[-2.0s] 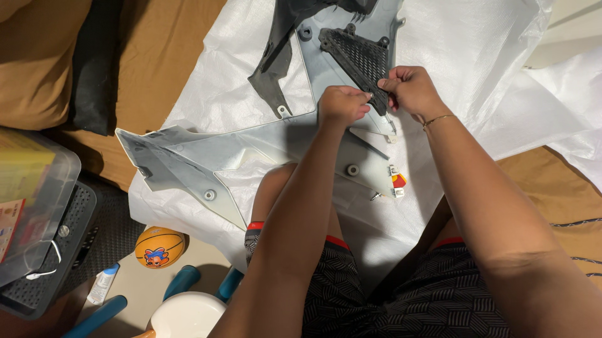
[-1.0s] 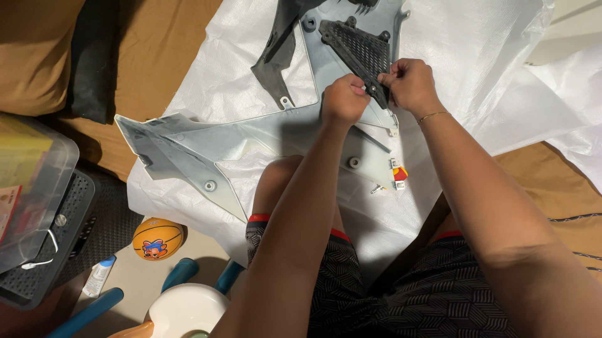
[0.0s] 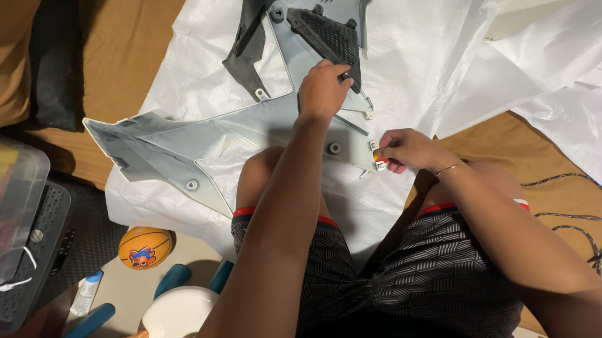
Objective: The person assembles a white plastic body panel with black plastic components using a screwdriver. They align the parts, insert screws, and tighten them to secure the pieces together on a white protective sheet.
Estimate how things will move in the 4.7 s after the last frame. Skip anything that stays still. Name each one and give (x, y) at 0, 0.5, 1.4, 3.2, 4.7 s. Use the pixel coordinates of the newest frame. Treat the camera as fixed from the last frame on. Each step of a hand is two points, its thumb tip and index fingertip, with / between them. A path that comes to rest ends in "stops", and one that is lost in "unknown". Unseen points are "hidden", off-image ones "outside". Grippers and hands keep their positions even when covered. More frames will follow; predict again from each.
black triangular mesh grille: (331, 39) (329, 38) (330, 36) (339, 29) (332, 16)
red and yellow stubby screwdriver: (379, 156) (412, 72) (365, 52) (527, 140) (527, 140)
small silver screw: (345, 75) (343, 74) (346, 71) (348, 60) (347, 52)
left hand: (348, 79)/(347, 68) (345, 79)/(347, 65) (347, 76)/(346, 60) (349, 62)/(347, 53) (358, 59)/(345, 49)
right hand: (378, 153)/(381, 155) (416, 80)/(415, 62) (376, 57)/(367, 37) outside (352, 49)/(354, 46)

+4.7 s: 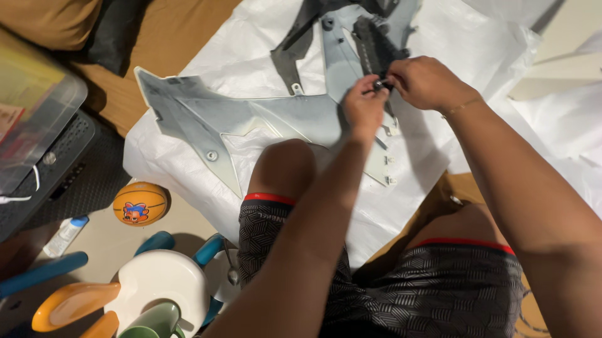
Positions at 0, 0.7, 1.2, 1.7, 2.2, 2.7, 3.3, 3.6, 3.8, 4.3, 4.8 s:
black triangular mesh grille: (375, 49) (378, 52) (371, 51) (362, 50) (357, 52) (359, 52) (359, 51) (357, 51) (356, 51) (361, 47) (365, 46)
small silver screw: (378, 84) (379, 90) (376, 91) (368, 89) stops
left hand: (386, 94)/(377, 81) (387, 94)/(371, 92) (384, 96)/(380, 96) (375, 94)/(380, 110) (377, 98)/(382, 107) (378, 101)/(385, 108) (378, 100)/(385, 110) (376, 98)/(384, 107) (376, 100)/(384, 109) (367, 93)/(371, 100) (358, 51)/(353, 57)
right hand: (392, 83)/(394, 81) (386, 83)/(388, 80) (379, 84)/(383, 81) (378, 82)/(382, 80) (379, 80)/(382, 78) (377, 83)/(384, 81) (378, 82)/(383, 80) (378, 79)/(382, 78) (379, 80)/(383, 79) (380, 81)/(384, 77) (377, 85)/(382, 81)

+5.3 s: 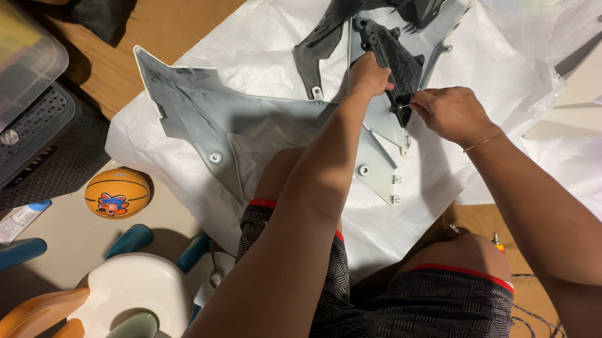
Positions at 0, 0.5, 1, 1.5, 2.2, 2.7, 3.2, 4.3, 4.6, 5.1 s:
left hand: (388, 69)/(384, 65) (382, 69)/(376, 61) (386, 70)/(379, 63) (388, 72)/(376, 60) (385, 75)/(372, 59) (383, 75)/(374, 56) (382, 71)/(381, 59) (386, 67)/(380, 54) (386, 68)/(384, 61) (387, 68)/(386, 64)
right hand: (415, 106)/(418, 105) (410, 105)/(417, 101) (411, 107)/(420, 105) (420, 110)/(425, 100) (401, 104)/(411, 116) (429, 96)/(434, 111) (427, 96)/(427, 109) (425, 94)/(426, 107) (425, 95)/(432, 100) (420, 101)/(428, 108)

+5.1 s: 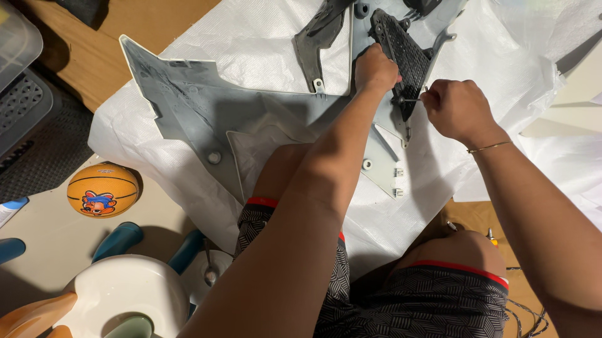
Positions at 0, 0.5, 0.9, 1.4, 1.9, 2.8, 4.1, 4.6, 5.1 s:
black triangular mesh grille: (404, 54) (403, 55) (405, 55) (406, 58) (407, 63) (406, 64) (408, 76) stops
metal hex key: (414, 100) (413, 99) (417, 98) (419, 98) (419, 102) (415, 104) (434, 112) (410, 134) (431, 115)
small silver screw: (401, 100) (401, 100) (405, 98) (407, 100) (409, 104) (406, 105) hidden (412, 116) (412, 116)
left hand: (389, 61)/(387, 57) (386, 65)/(385, 61) (387, 65)/(390, 63) (389, 65)/(390, 68) (390, 69)/(392, 76) (389, 71)/(391, 76) (393, 120)/(425, 93) (407, 125)/(421, 97) (410, 122)/(421, 97)
right hand: (424, 96)/(432, 103) (423, 92)/(423, 107) (429, 99)/(434, 89) (431, 104)/(434, 96) (430, 100)/(440, 93) (428, 105)/(427, 107) (435, 112)/(438, 117) (420, 127)/(417, 125) (435, 120)/(434, 119)

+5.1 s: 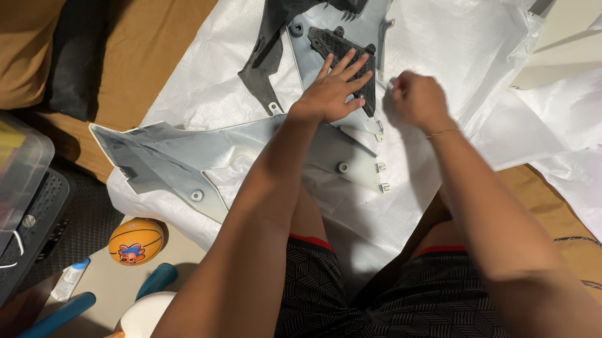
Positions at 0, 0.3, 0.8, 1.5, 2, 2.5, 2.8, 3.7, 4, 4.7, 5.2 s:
black triangular mesh grille: (346, 62) (353, 60) (349, 62) (348, 61) (349, 62) (350, 61) (351, 61) (353, 56) (355, 55) stops
metal hex key: (388, 86) (375, 88) (368, 95) (367, 96) (370, 93) (370, 86) (372, 91) (376, 92) stops
small silver screw: (361, 97) (364, 94) hidden hidden hidden hidden (361, 97) (365, 91) (368, 90) stops
left hand: (364, 102)/(370, 74) (366, 104)/(371, 76) (365, 104)/(367, 83) (362, 105)/(363, 86) (363, 100)/(368, 80) (361, 98)/(365, 80) (342, 60)/(346, 54) (355, 75)/(356, 83) stops
right hand: (394, 90)/(394, 89) (390, 89)/(388, 87) (383, 94)/(380, 93) (375, 93)/(376, 99) (383, 93)/(372, 90) (379, 87)/(386, 82) (380, 90)/(384, 89) (372, 102)/(377, 94) (373, 97)/(375, 91) stops

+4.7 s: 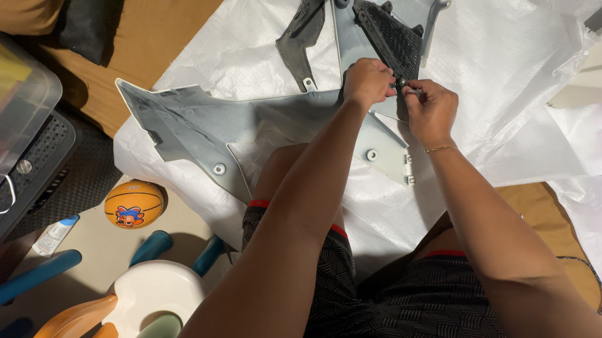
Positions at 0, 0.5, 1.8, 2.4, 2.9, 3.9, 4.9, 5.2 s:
black triangular mesh grille: (393, 41) (392, 39) (400, 33) (511, 171) (582, 250) (490, 261) (492, 247) (502, 240)
red and yellow stubby screwdriver: (528, 238) (528, 238) (528, 238) hidden hidden (549, 232) outside outside
metal hex key: (414, 92) (410, 92) (434, 82) outside outside hidden hidden hidden
left hand: (389, 69)/(391, 75) (388, 69)/(391, 75) (409, 53)/(408, 63) (591, 207)/(574, 202) outside (535, 267)/(503, 240) (556, 266)/(533, 238) (562, 262)/(531, 235)
right hand: (407, 88)/(410, 85) (405, 87)/(408, 85) (432, 80)/(431, 80) outside outside (560, 240)/(569, 244) outside outside

